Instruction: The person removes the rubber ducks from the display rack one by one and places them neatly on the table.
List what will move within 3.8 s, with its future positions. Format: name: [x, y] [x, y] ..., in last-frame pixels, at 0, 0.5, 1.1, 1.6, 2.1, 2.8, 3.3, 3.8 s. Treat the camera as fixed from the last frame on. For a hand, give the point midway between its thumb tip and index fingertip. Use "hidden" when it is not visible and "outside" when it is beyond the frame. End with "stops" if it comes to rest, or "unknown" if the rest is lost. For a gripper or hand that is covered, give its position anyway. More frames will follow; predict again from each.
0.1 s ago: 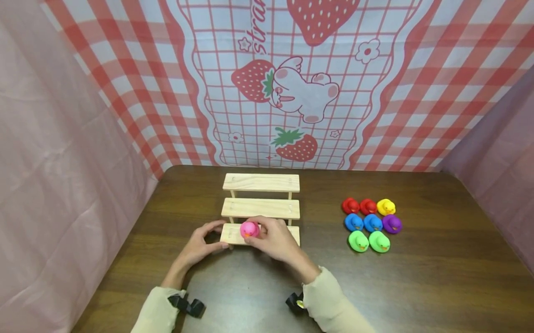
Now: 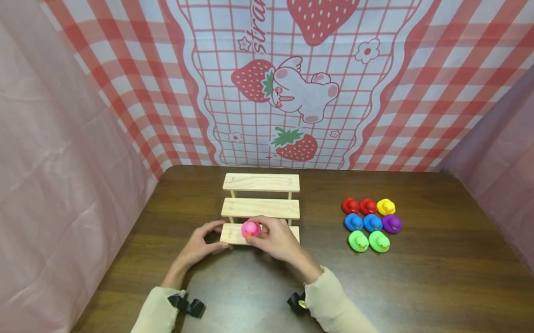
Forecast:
pink rubber duck: [251, 229] [262, 230] [277, 231] [292, 232] [309, 233] [337, 230] [365, 226] [385, 224]
right hand: [255, 231] [264, 233] [279, 233] [296, 234] [313, 235] [343, 232] [370, 229] [391, 228]

